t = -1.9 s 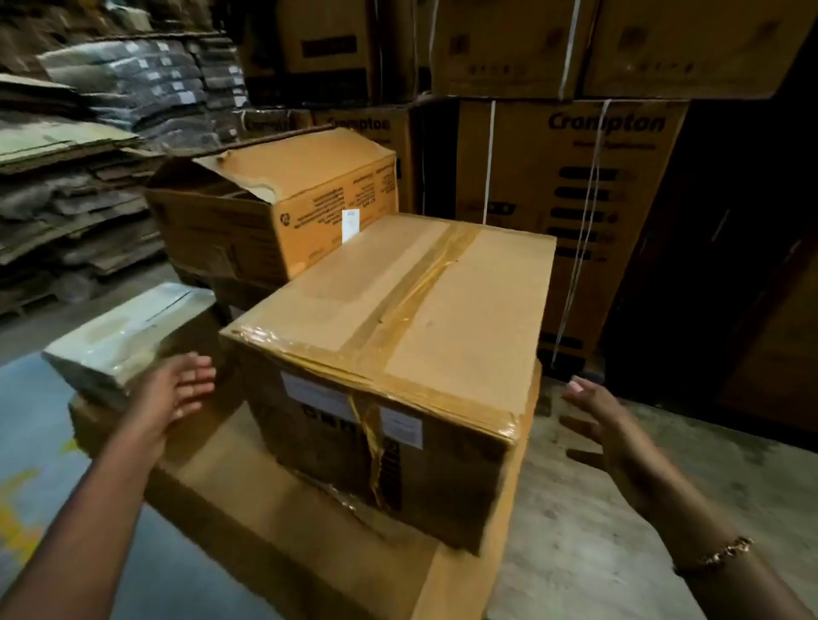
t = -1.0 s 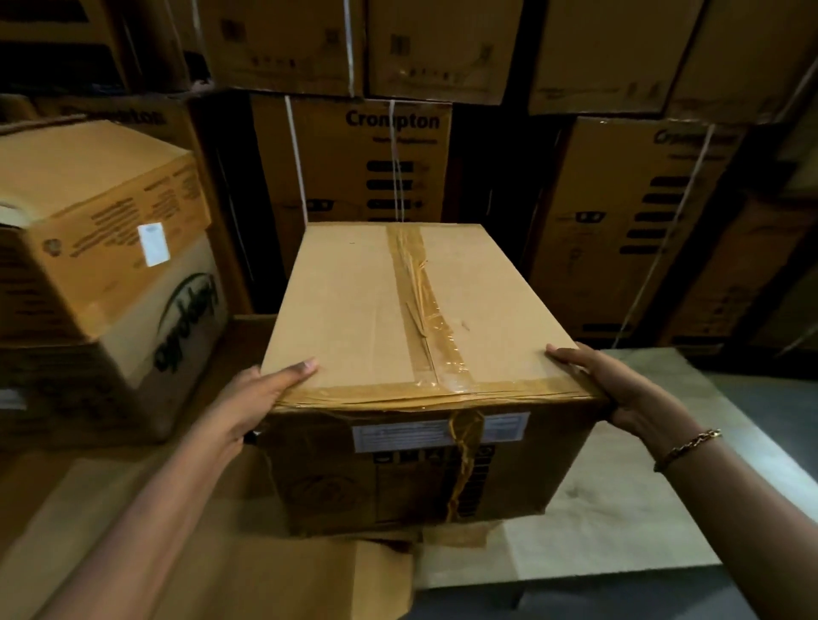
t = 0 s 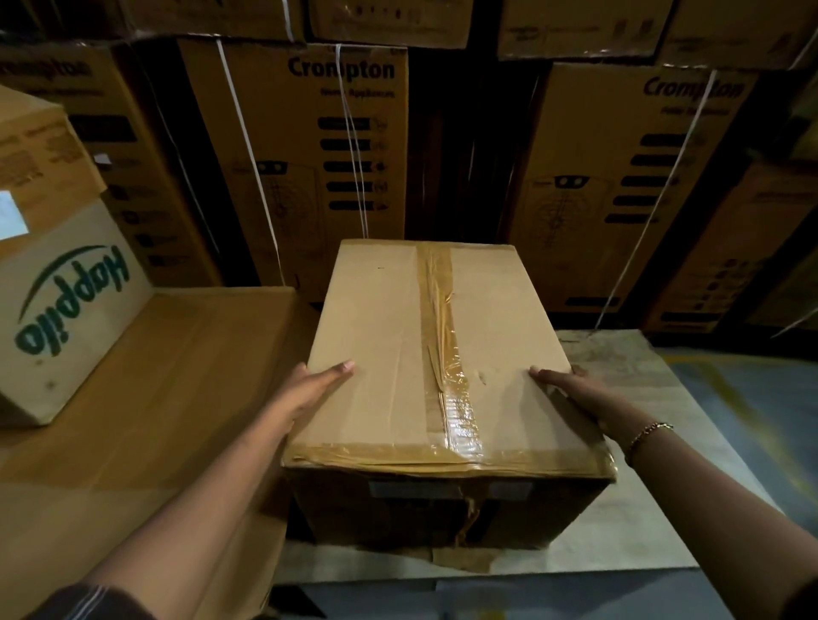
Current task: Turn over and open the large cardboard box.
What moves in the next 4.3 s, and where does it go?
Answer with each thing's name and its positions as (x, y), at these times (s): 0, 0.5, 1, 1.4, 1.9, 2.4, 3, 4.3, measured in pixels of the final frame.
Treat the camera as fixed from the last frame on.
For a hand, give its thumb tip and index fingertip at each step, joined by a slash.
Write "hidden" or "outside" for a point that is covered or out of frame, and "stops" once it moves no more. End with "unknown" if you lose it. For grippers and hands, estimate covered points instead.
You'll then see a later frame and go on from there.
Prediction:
large brown taped Portronics cardboard box: (437, 396) (436, 384) (444, 331) (462, 335) (469, 349) (459, 348) (488, 357) (479, 420)
left hand: (353, 359)/(313, 364) (359, 327)/(338, 354) (357, 326)/(334, 329) (366, 397)/(334, 373) (375, 440)/(320, 397) (349, 454)/(323, 436) (340, 205)/(318, 252) (346, 422)/(343, 430)
right hand: (527, 372)/(551, 381) (513, 336)/(527, 363) (537, 310)/(551, 317) (571, 384)/(588, 356) (580, 421)/(597, 390) (585, 445)/(587, 416) (619, 211)/(619, 259) (641, 434)/(618, 443)

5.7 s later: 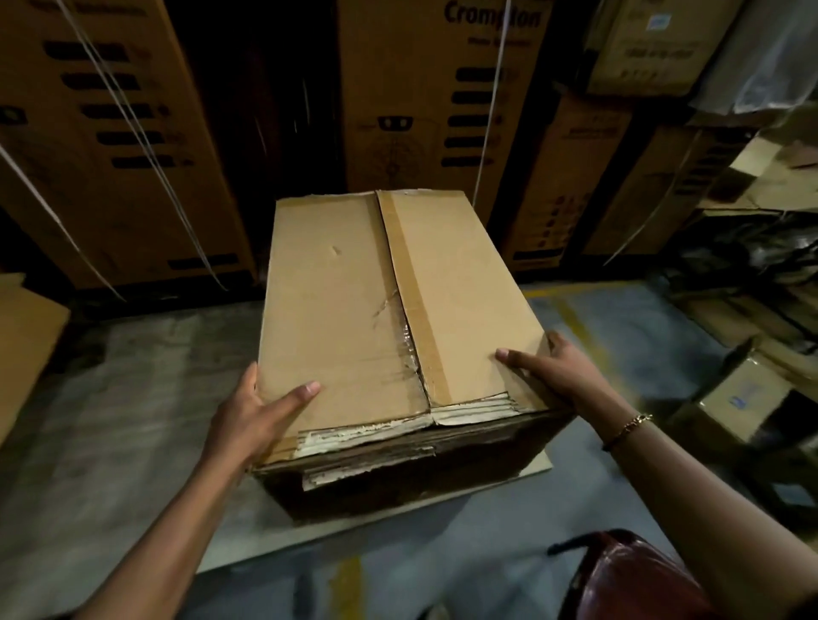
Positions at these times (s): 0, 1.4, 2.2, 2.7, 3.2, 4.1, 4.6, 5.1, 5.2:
large brown taped Portronics cardboard box: (399, 355) (495, 344) (466, 352) (477, 358) (486, 432) (466, 348) (442, 323) (425, 293) (419, 295)
left hand: (317, 385)/(284, 371) (436, 313)/(396, 269) (152, 382)/(152, 318) (258, 326)/(292, 334) (426, 524)/(391, 464) (396, 364)/(351, 329) (331, 253)/(289, 228) (335, 225)/(311, 185) (333, 218)/(312, 185)
right hand: (496, 350)/(530, 346) (614, 242)/(605, 199) (566, 324)/(569, 305) (618, 231)/(604, 248) (651, 499)/(604, 418) (548, 331)/(539, 297) (506, 202)/(510, 186) (466, 168)/(476, 154) (456, 195)/(462, 176)

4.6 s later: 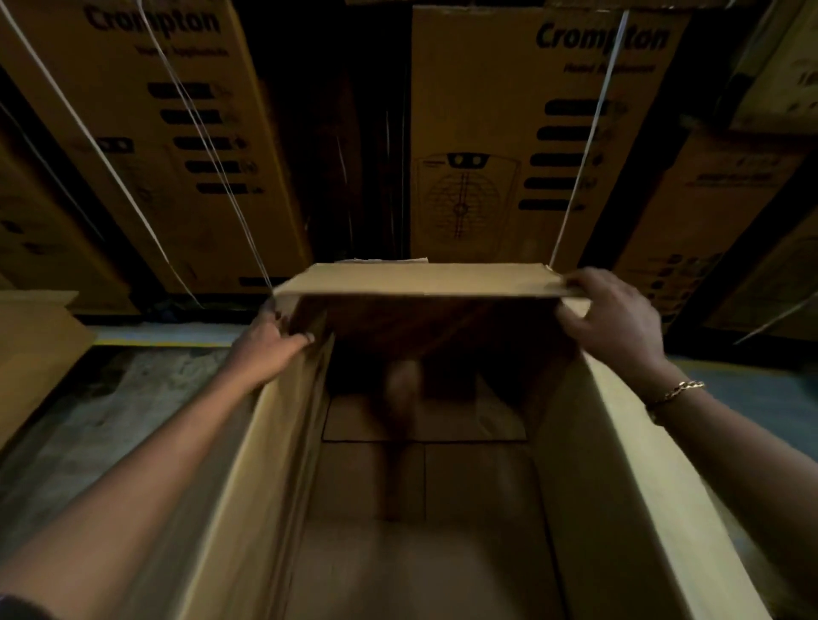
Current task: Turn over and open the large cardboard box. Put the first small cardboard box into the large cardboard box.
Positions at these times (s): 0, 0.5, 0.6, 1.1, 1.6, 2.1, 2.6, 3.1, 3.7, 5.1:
large brown taped Portronics cardboard box: (428, 467) (431, 410) (427, 408) (429, 414) (425, 433) (430, 525) (433, 539) (437, 612) stops
left hand: (314, 336)/(276, 297) (338, 296)/(317, 246) (339, 285)/(322, 245) (330, 272)/(322, 265) (298, 370)/(273, 338) outside/(193, 579) outside outside unknown
right hand: (554, 303)/(566, 279) (514, 240)/(534, 221) (499, 271)/(513, 245) (501, 277)/(518, 265) (572, 380)/(591, 341) outside/(686, 599) outside outside/(250, 546) outside outside

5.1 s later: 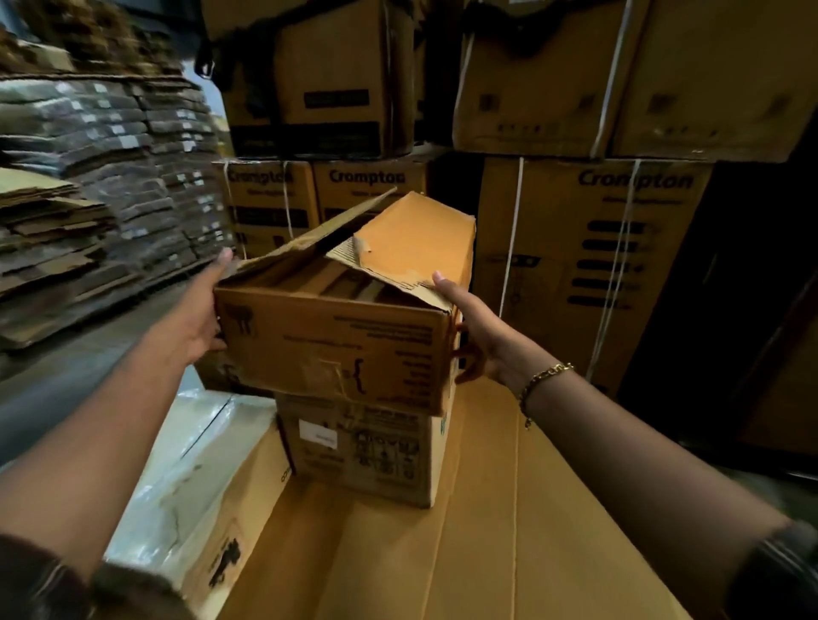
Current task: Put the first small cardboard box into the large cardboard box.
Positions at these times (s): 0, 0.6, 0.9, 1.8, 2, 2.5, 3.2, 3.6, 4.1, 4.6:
small orange-brown cardboard box with torn flap: (351, 307) (396, 297) (529, 284) outside outside outside outside outside outside outside
left hand: (233, 248)/(261, 288) (294, 293)/(301, 300) (455, 334)/(437, 331) outside outside outside outside outside outside outside
right hand: (431, 279)/(438, 318) (488, 292)/(485, 316) (669, 321)/(652, 330) outside outside unknown

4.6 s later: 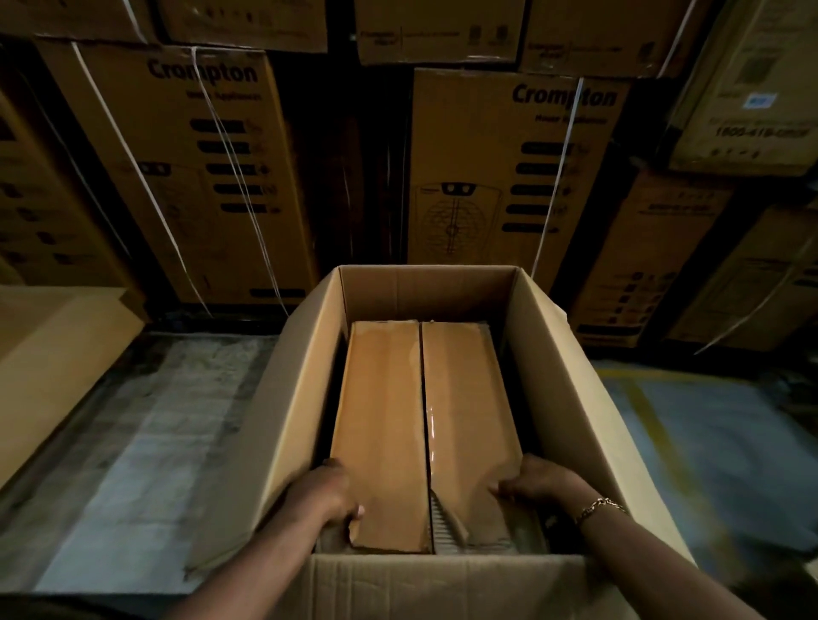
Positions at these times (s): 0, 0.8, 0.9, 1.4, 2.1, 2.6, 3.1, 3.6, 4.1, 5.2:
small orange-brown cardboard box with torn flap: (428, 435) (425, 434) (430, 434) (454, 430) (424, 415) (437, 414) (446, 427) (447, 434) (453, 419) (445, 406)
left hand: (366, 511)/(338, 481) (396, 496)/(361, 442) (412, 493)/(374, 438) (391, 454)/(380, 388) (304, 406)/(291, 368) (316, 406)/(294, 360) (354, 458)/(334, 414) (338, 479)/(316, 445) (349, 462)/(331, 422) (373, 332)/(366, 315)
right hand: (484, 496)/(503, 484) (445, 437)/(461, 388) (489, 416)/(496, 375) (585, 442)/(601, 392) (478, 424)/(480, 381) (506, 422)/(513, 449) (542, 495)/(563, 434) (579, 494)/(584, 456) (587, 476)/(600, 440) (463, 347)/(466, 326)

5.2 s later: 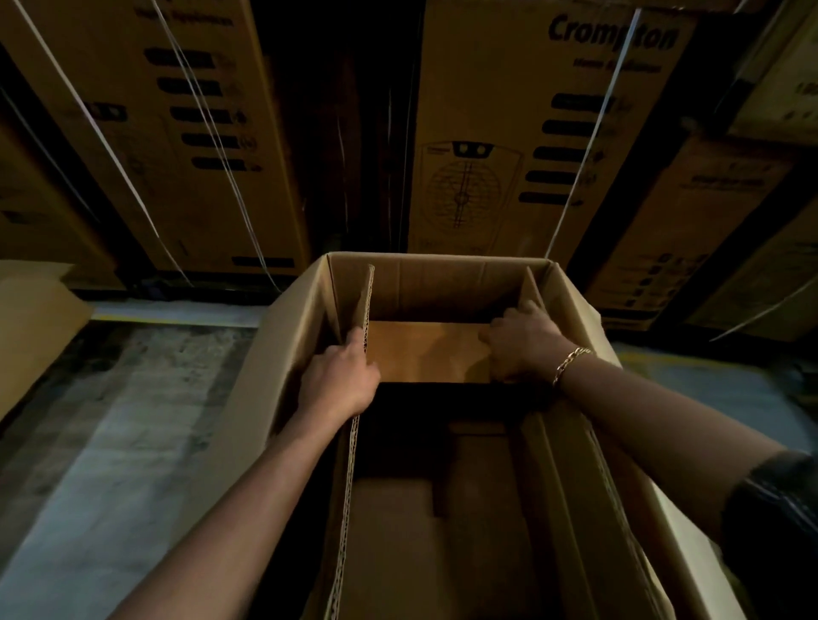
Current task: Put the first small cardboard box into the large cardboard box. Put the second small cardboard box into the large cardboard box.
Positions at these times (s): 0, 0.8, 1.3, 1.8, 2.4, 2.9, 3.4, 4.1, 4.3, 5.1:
small orange-brown cardboard box with torn flap: (460, 454) (451, 432) (454, 430) (457, 457) (464, 506) (467, 495) (449, 537) hidden hidden hidden
left hand: (369, 357)/(360, 329) (347, 352)/(340, 320) (358, 352)/(347, 322) (365, 369)/(341, 340) (347, 530)/(327, 474) (347, 517)/(314, 467) outside/(150, 494) unknown
right hand: (484, 371)/(486, 341) (498, 266)/(518, 269) (508, 275)/(534, 263) (568, 434)/(590, 390) (617, 541)/(607, 489) (625, 538)/(613, 493) (597, 497)/(618, 419) outside outside outside

